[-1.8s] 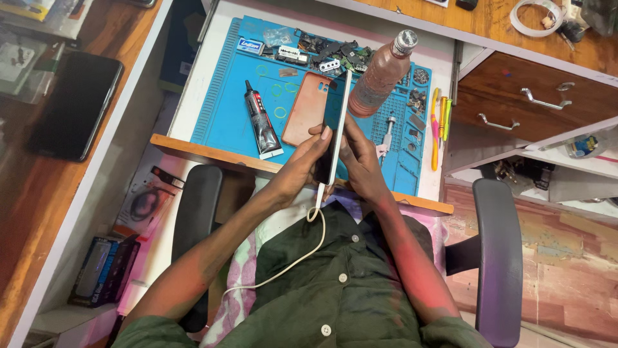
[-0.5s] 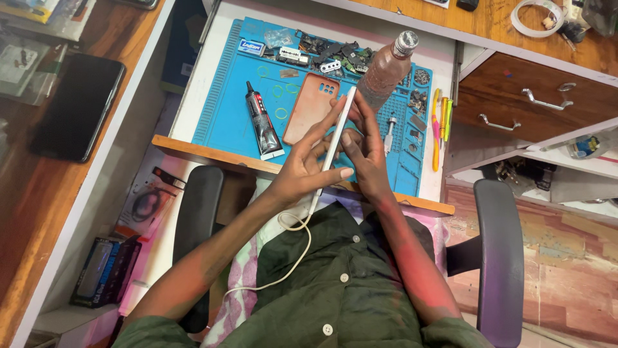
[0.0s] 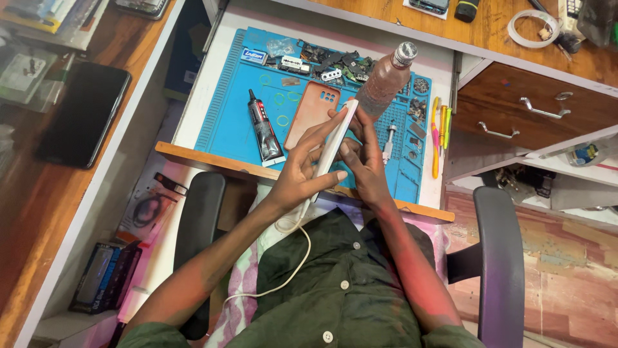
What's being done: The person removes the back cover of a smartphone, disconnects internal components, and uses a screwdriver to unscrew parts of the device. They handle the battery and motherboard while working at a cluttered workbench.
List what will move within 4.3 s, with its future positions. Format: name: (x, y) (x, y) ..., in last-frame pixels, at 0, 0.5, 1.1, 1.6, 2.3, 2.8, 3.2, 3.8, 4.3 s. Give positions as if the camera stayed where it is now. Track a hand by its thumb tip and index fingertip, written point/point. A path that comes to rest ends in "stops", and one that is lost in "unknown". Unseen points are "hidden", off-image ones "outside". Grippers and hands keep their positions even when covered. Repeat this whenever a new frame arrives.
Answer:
white smartphone: (333, 147) (333, 150) (300, 132) (257, 99) (263, 103) (269, 104) (265, 102) (268, 111) (282, 114)
white charging cable: (305, 256) (305, 256) (305, 256) (259, 245) (237, 242) (267, 249) stops
left hand: (341, 180)/(341, 116) (337, 182)/(343, 120) (280, 144)/(330, 124) (245, 109)/(280, 73) (250, 114)/(285, 80) (254, 114)/(292, 80) (250, 114)/(289, 79) (249, 118)/(291, 90) (260, 114)/(314, 102)
right hand: (343, 146)/(355, 104) (340, 150)/(366, 100) (349, 136)/(332, 123) (272, 229)/(256, 219) (234, 258)/(228, 235) (264, 256)/(262, 214) (288, 246)/(312, 201) (265, 230)/(264, 200) (288, 210)/(277, 195)

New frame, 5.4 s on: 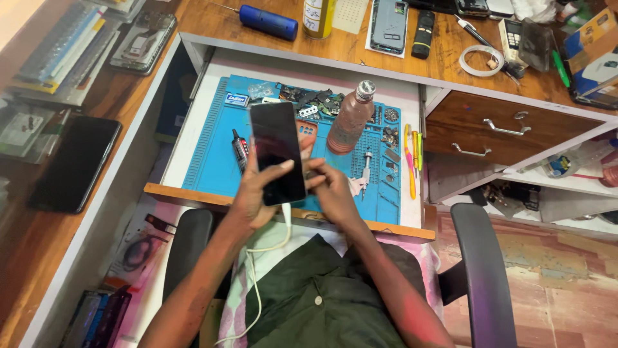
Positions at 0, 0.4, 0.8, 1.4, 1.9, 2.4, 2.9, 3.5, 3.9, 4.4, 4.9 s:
white smartphone: (278, 153) (303, 155) (303, 162) (306, 164) (306, 158) (302, 160) (304, 162) (304, 162) (306, 164) (305, 166) (300, 165)
left hand: (289, 166)/(275, 123) (314, 165)/(298, 121) (312, 164)/(295, 125) (316, 167)/(303, 129) (290, 147)/(292, 122) (299, 150)/(297, 124) (308, 156)/(290, 121) (308, 158)/(289, 123) (310, 160)/(291, 123) (311, 166)/(289, 125) (308, 155)/(304, 132)
right hand: (308, 178)/(300, 176) (351, 158)/(317, 151) (331, 159)/(315, 163) (332, 161)/(318, 166) (330, 158)/(317, 161) (327, 160)/(316, 166) (331, 160)/(317, 162) (331, 162)/(316, 161) (331, 164)/(316, 162) (331, 164)/(316, 165) (330, 165)/(308, 163)

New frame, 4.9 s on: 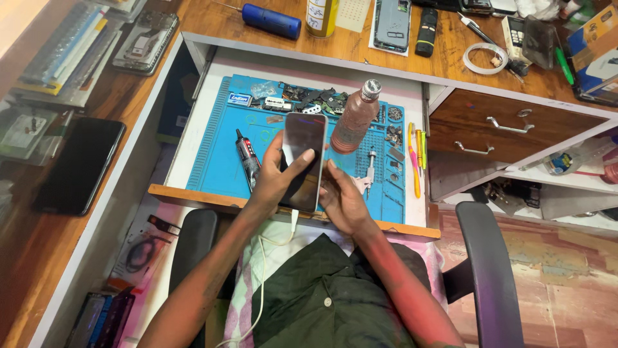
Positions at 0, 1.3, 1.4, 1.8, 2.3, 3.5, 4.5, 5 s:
white smartphone: (303, 162) (251, 147) (250, 148) (203, 132) (211, 136) (212, 139) (211, 141) (204, 142)
white charging cable: (264, 276) (267, 271) (266, 274) (252, 282) (228, 291) hidden hidden hidden
plastic bottle of pinkish liquid: (354, 118) (354, 118) (354, 118) (354, 118) (354, 118) (348, 112) (350, 63) (351, 42)
left hand: (312, 152)/(308, 128) (269, 145)/(230, 114) (266, 142)/(234, 115) (204, 119)/(198, 116) (181, 124)/(226, 112) (182, 125)/(241, 102) (183, 130)/(233, 97) (176, 127)/(223, 99)
right hand: (334, 162)/(311, 160) (290, 195)/(279, 202) (291, 194)/(282, 200) (259, 219)/(250, 218) (265, 239)/(236, 237) (335, 122)/(358, 92) unknown

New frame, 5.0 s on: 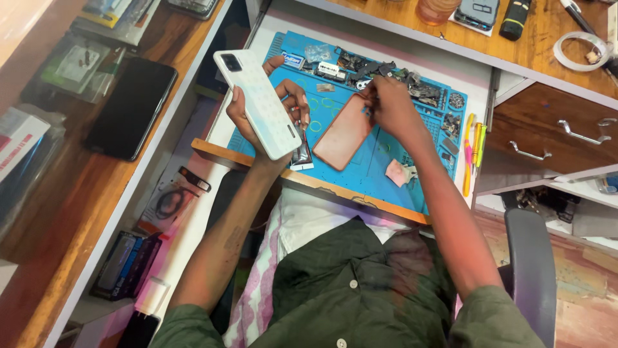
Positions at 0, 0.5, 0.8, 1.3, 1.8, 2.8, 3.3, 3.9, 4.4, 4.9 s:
white smartphone: (258, 104) (262, 101) (269, 101) (267, 101) (270, 104) (312, 109) (347, 151) (409, 159) (365, 142) (324, 115)
salmon-pink phone case: (345, 131) (510, 56) (576, 41) (551, 32) (547, 56) stops
small metal blade piece: (325, 88) (325, 88) (325, 88) (325, 88) (324, 83) (391, 71) hidden hidden hidden (343, 167)
left hand: (232, 83)/(284, 58) (236, 80)/(291, 59) (246, 80)/(298, 65) (244, 80)/(294, 66) (254, 91)/(273, 44) (338, 109)/(311, 53) (371, 165)/(390, 159) (391, 175)/(398, 139) (369, 137)/(377, 137) (340, 113)/(323, 91)
right hand: (375, 99)/(370, 89) (540, 81)/(531, 79) (570, 69)/(561, 74) (534, 46)/(514, 60) (332, 89)/(325, 79) (389, 68)/(389, 75) (414, 139)/(419, 126) (461, 65)/(448, 64) (402, 72)/(401, 64) (348, 176)/(348, 158)

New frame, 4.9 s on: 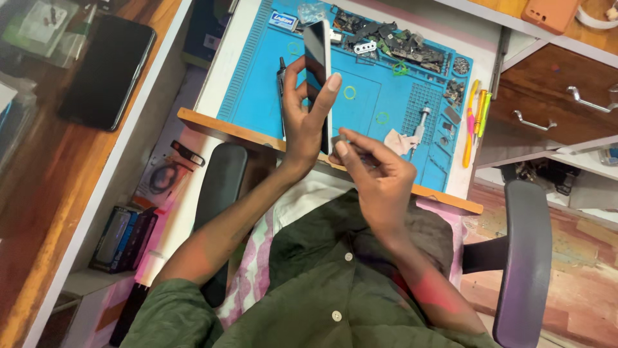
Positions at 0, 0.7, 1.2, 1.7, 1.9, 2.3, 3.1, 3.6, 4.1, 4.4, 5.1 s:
white smartphone: (319, 85) (319, 89) (318, 94) (320, 83) (321, 81) (326, 80) (335, 86) (339, 91) (330, 91) (325, 89) (320, 91)
small metal blade piece: (338, 140) (344, 144) (345, 144) (395, 119) (470, 99) hidden hidden hidden hidden hidden hidden
left hand: (336, 82)/(318, 59) (345, 86)/(312, 56) (340, 89)/(311, 62) (342, 79)/(315, 55) (338, 79)/(313, 60) (341, 78)/(315, 58) (365, 89)/(320, 53) (368, 94)/(325, 60) (361, 91)/(316, 58) (355, 89)/(311, 58) (350, 88)/(309, 61)
right hand: (343, 149)/(344, 131) (343, 151)/(346, 147) (348, 151)/(345, 138) (398, 127)/(396, 117) (465, 104)/(468, 95) (450, 107)/(459, 98) (355, 137)/(358, 122) (350, 142)/(355, 128) (352, 138)/(350, 124) (346, 139)/(345, 122) (350, 139)/(340, 125)

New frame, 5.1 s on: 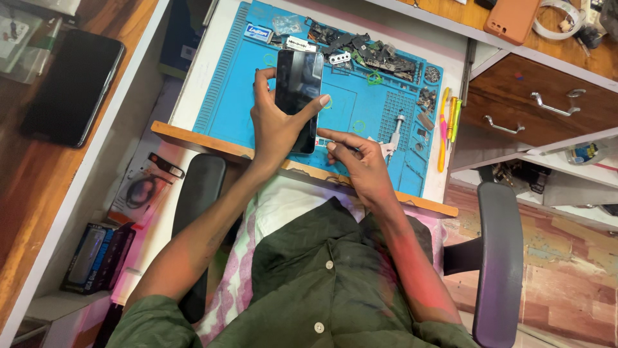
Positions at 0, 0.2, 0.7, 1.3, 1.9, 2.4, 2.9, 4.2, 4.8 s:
small metal blade piece: hidden hidden hidden hidden hidden hidden (419, 117) (326, 138) (332, 140)
SIM card tray: (323, 143) (323, 143) (357, 119) (492, 39) (362, 98) stops
left hand: (326, 97)/(285, 72) (324, 98)/(285, 75) (324, 95)/(287, 73) (324, 98)/(289, 76) (314, 88)/(287, 79) (304, 82)/(296, 81) (302, 83)/(297, 77) (314, 94)/(298, 65) (321, 99)/(282, 64)
right hand: (329, 147)/(319, 133) (330, 147)/(319, 133) (368, 127)/(363, 111) (491, 52)/(496, 39) (367, 101)/(370, 92) (421, 117)/(429, 113) (424, 120)/(429, 116) (334, 144)/(333, 133) (333, 146)/(341, 139)

